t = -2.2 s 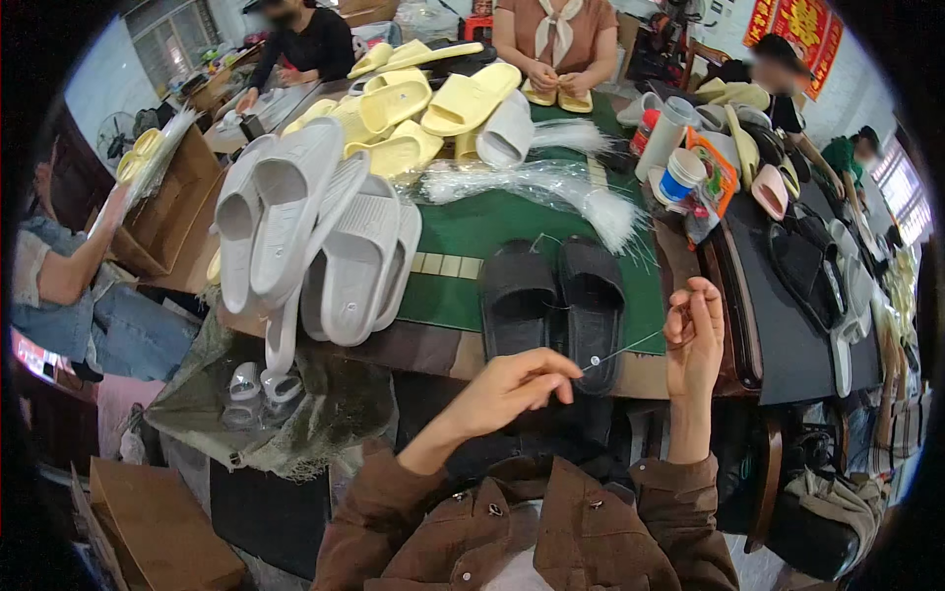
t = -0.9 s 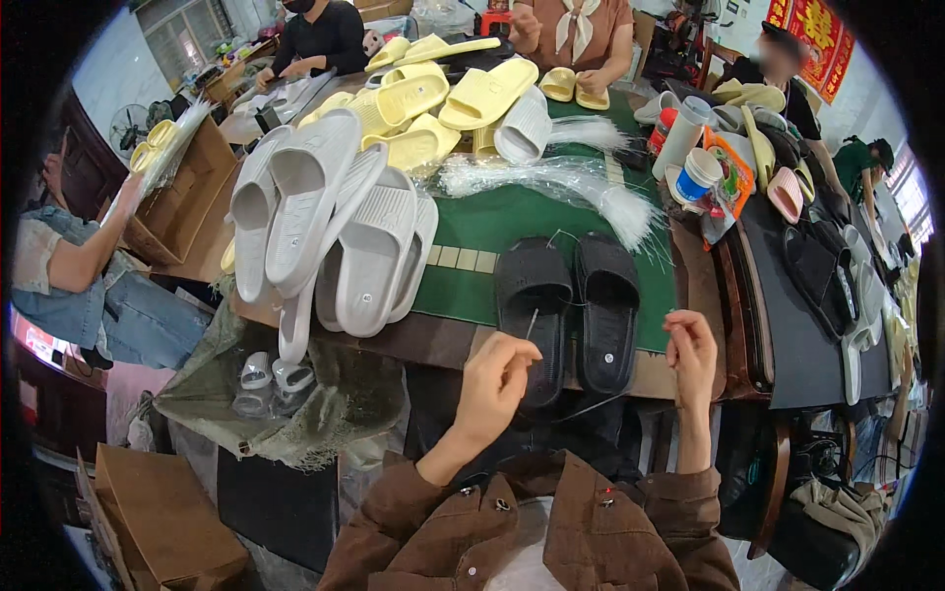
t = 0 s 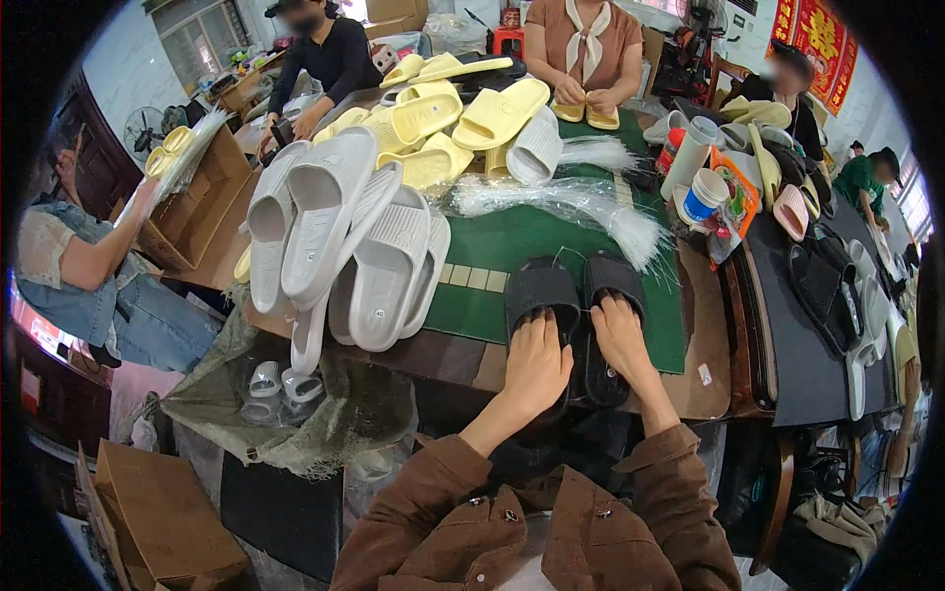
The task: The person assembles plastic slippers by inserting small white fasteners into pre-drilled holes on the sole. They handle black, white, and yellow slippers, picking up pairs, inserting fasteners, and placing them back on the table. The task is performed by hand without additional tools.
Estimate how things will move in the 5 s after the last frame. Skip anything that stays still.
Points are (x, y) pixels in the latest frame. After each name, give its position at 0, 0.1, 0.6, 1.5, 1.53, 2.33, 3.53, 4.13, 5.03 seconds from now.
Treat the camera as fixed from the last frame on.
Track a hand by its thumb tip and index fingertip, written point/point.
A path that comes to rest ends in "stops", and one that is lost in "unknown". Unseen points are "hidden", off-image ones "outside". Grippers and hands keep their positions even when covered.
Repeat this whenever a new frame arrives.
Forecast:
pair of black slippers: (576, 318) (576, 318) (573, 323) (573, 330) (569, 331) (563, 332) (563, 337) (567, 339) (564, 331)
thin white plastic fastener: (540, 313) (542, 313) hidden hidden hidden hidden (522, 264) (541, 257) (566, 260)
left hand: (567, 349)/(549, 314) (566, 351)/(548, 316) (567, 315)/(554, 318) (550, 312)/(555, 275) (551, 313)/(556, 276) (547, 301)/(559, 265) (551, 296)/(553, 259) (557, 294)/(556, 259) (547, 304)/(548, 273)
right hand: (595, 312)/(600, 299) (601, 310)/(603, 298) (596, 305)/(598, 307) (586, 320)/(589, 321) (586, 320)/(590, 321) (578, 301)/(573, 273) (622, 303)/(608, 288) (555, 254)/(562, 253) (598, 229)/(593, 231)

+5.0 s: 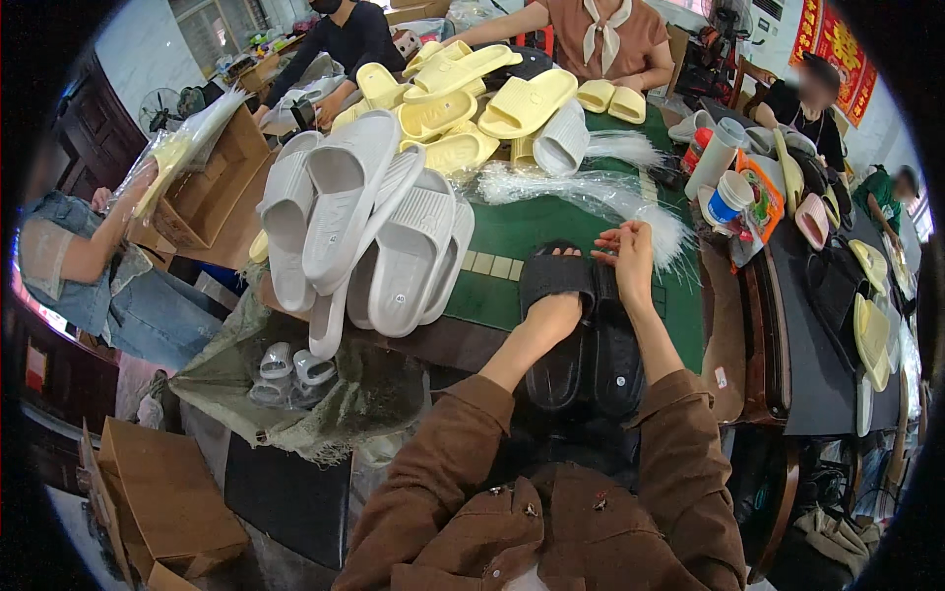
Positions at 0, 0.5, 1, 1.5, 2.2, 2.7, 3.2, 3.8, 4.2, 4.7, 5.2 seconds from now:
pair of light grey slippers: hidden hidden hidden hidden (296, 281) (296, 281) (296, 281) (382, 375) (370, 382) (262, 370) (260, 197)
thin white plastic fastener: (591, 254) (598, 261) (610, 248) (672, 259) (674, 304) (609, 296) (599, 261) stops
left hand: (569, 297)/(572, 266) (581, 333)/(570, 334) (594, 265)/(586, 244) (598, 268)/(591, 259) (597, 227)/(603, 226) (591, 250)/(600, 239) (309, 292)/(260, 267) (385, 363)/(363, 343) (358, 360)/(344, 352) (244, 352)/(228, 348) (235, 175)/(238, 155)
right hand: (624, 225)/(619, 227) (633, 228)/(629, 225) (658, 215)/(646, 214) (785, 192)/(773, 178) (824, 233)/(807, 203) (634, 233)/(622, 229) (622, 248)/(611, 246) stops

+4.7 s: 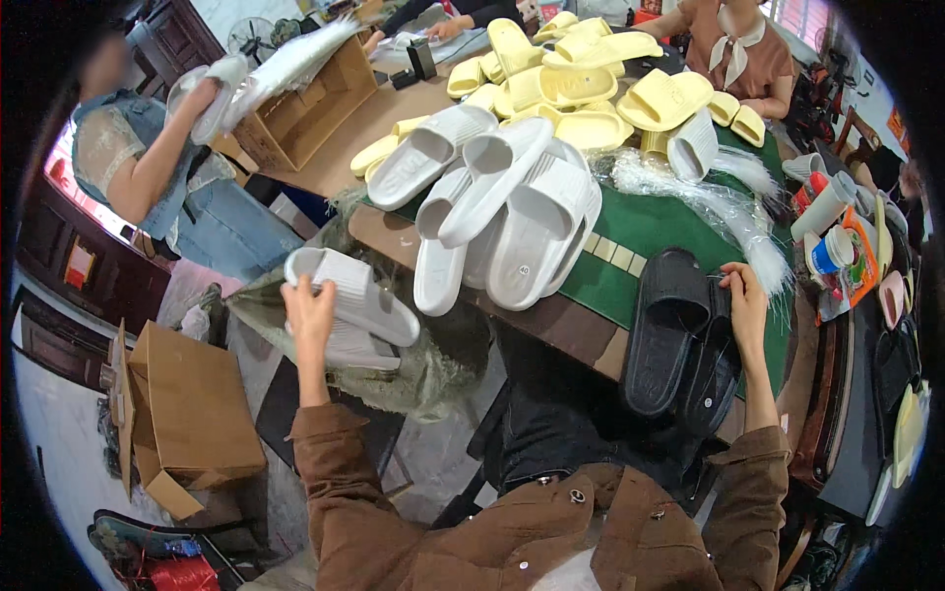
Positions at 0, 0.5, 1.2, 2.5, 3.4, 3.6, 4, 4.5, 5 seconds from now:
pair of light grey slippers: (349, 307) (400, 119) (434, 120) (364, 132) (441, 126) (468, 117) (478, 100) hidden hidden
left hand: (326, 283)/(307, 275) (361, 94)/(368, 74) (424, 174)/(408, 117) (328, 142)/(314, 124) (445, 113)/(395, 86) (458, 114)/(416, 89) (484, 147)/(469, 113) (566, 267)/(586, 238) (549, 252)/(572, 216)

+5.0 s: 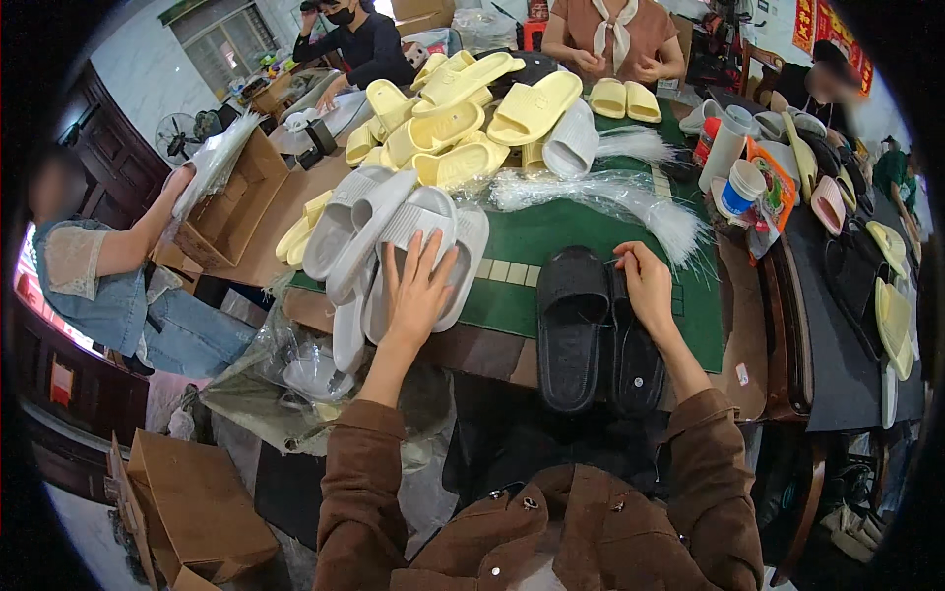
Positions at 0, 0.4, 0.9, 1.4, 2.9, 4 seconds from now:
pair of light grey slippers: (362, 259) (362, 259) (347, 232) (347, 258) stops
left hand: (447, 289)/(455, 251) (383, 290)/(360, 248) (340, 273)/(332, 248) (323, 295)/(299, 263) (420, 334)/(422, 302) (630, 347)/(626, 310)

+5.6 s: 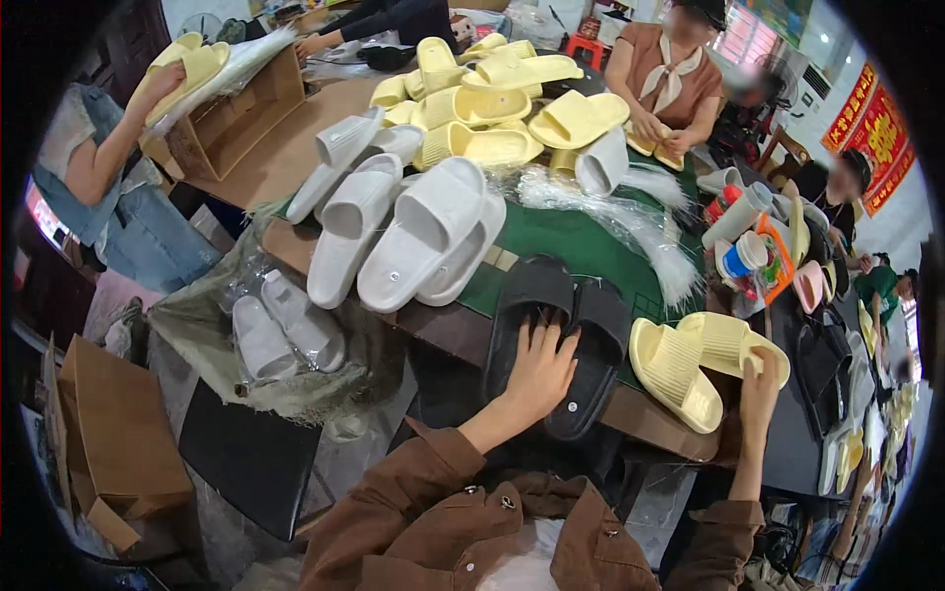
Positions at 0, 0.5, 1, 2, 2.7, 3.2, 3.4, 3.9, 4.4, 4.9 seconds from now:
pair of black slippers: (557, 340) (557, 340) (557, 340) (548, 345) (507, 312) (502, 278) (500, 255) (398, 161) (384, 174) (387, 183)
pair of yellow slippers: (703, 363) (699, 360) (692, 360) (678, 363) (647, 359) (639, 361) stops
left hand: (572, 362)/(575, 329) (568, 361)/(573, 329) (566, 360)/(572, 329) (559, 359)/(571, 330) (520, 357)/(528, 333) (498, 346)/(505, 329) (505, 307)/(518, 288) (394, 147)/(408, 122) (389, 167)/(403, 153) (522, 184)/(541, 120)
right hand: (750, 362)/(756, 349) (728, 366)/(726, 357) (706, 360)/(709, 352) (688, 352)/(690, 332) (656, 348)/(657, 332) (647, 345)/(653, 341) stops

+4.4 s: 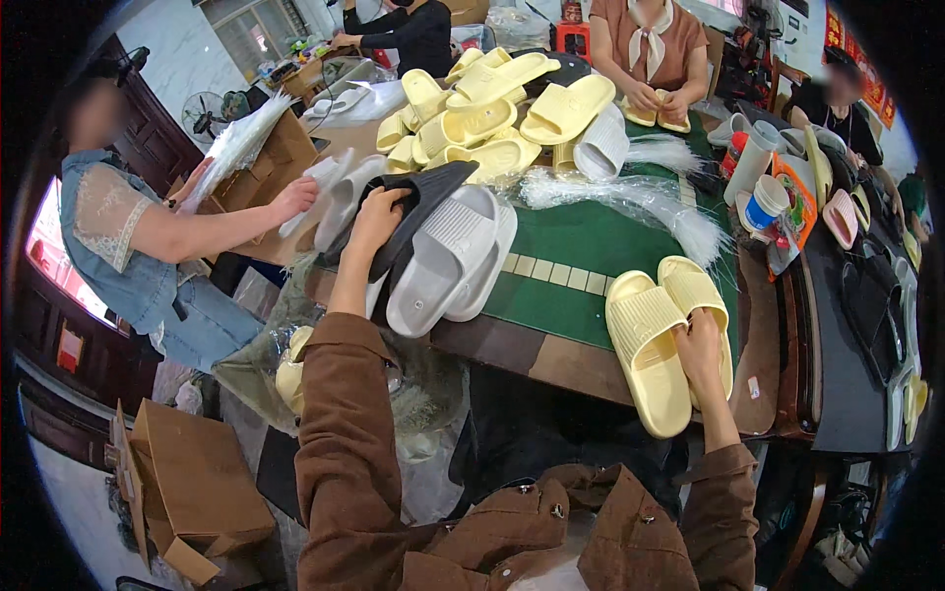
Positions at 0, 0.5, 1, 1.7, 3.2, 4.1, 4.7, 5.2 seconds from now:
pair of yellow slippers: (667, 340) (672, 339) (668, 327) (657, 291) (627, 337) (619, 327) stops
thin white plastic fastener: hidden hidden hidden hidden hidden (660, 298) (681, 295) (670, 322)
left hand: (396, 204)/(407, 188) (453, 207)/(443, 150) (647, 535)/(771, 445) (611, 542)/(752, 425) (592, 351)/(608, 315) (612, 311)/(624, 285) (648, 322)/(662, 300) (559, 344)/(581, 322)
right hand: (677, 323)/(686, 313) (683, 325)/(691, 313) (679, 324)/(689, 317) (675, 326)/(685, 320) (635, 314)/(644, 321) (674, 303)/(662, 300) (724, 269)/(709, 270) (722, 305)/(712, 304)

